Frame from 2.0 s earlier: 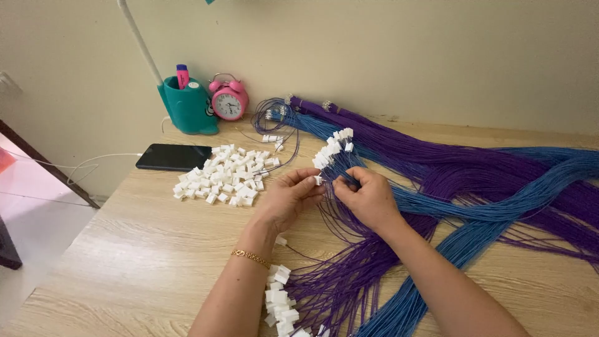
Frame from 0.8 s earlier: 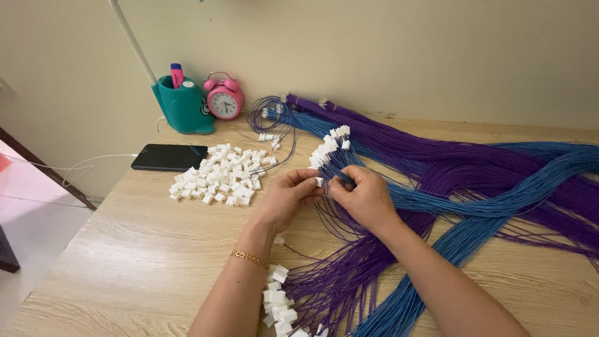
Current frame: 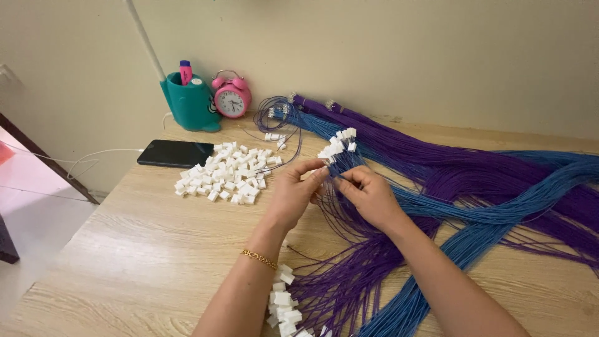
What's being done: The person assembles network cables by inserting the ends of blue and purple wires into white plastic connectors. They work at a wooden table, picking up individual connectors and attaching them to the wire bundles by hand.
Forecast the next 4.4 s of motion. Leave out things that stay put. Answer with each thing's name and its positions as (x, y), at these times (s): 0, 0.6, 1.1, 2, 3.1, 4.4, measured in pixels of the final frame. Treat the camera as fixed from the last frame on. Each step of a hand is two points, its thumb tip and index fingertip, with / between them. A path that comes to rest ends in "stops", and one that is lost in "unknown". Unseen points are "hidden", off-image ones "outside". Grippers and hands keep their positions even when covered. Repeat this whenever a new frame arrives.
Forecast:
white connector on a purple wire: (327, 164) (317, 181) (309, 195) hidden hidden hidden
white connector on a purple wire: (283, 240) (283, 240) (283, 241) (317, 181) (319, 183) (322, 171)
left hand: (326, 172)/(325, 165) (325, 175)/(328, 173) (282, 250)/(291, 231) (311, 179)/(314, 172) (313, 181)/(316, 174) (319, 171)/(321, 171)
right hand: (338, 179)/(339, 181) (342, 175)/(341, 179) (343, 178)/(343, 183) (340, 181)/(340, 187) (337, 188)/(342, 195) (331, 186)/(333, 186)

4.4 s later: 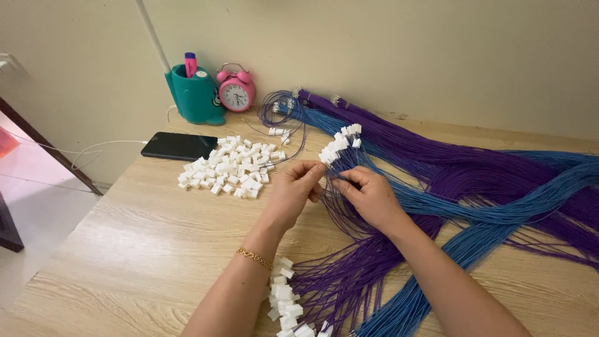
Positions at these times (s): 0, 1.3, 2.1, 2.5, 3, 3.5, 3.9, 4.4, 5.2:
white connector on a purple wire: (326, 166) (315, 191) (315, 184) (312, 185) hidden hidden hidden hidden hidden
white connector on a purple wire: hidden hidden (281, 175) (299, 174) (312, 178) (312, 179) (315, 180) (316, 180) (319, 182)
white connector on a purple wire: hidden hidden hidden (288, 175) hidden hidden hidden (301, 184) (304, 185)
white connector on a purple wire: hidden hidden hidden (289, 197) (298, 203) (298, 203) (299, 204) (300, 206) (302, 208)
left hand: (323, 165)/(325, 165) (310, 282)/(296, 280) (296, 176)/(292, 167) (300, 175)/(299, 164) (308, 179)/(309, 171) (310, 182)/(311, 171) (314, 182)/(312, 172) (314, 183)/(313, 172) (318, 184)/(316, 175)

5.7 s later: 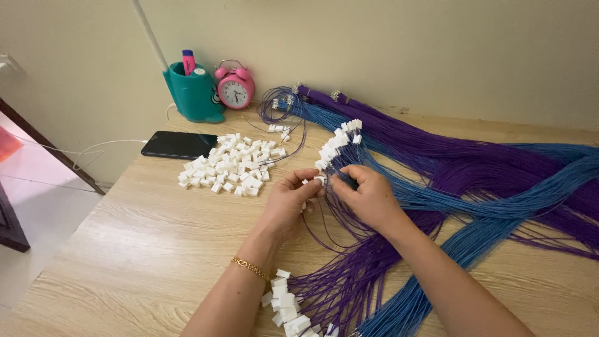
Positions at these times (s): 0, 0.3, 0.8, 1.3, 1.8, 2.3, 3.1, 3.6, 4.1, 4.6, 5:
white connector on a purple wire: (305, 183) hidden hidden hidden (315, 179) (313, 178) (317, 177) (320, 179) stops
left hand: (320, 183)/(317, 174) (312, 176)/(308, 164) (324, 178)/(325, 174) (323, 175)/(325, 175) (312, 171)/(317, 165) (312, 174)/(311, 168) (317, 178)/(314, 169) stops

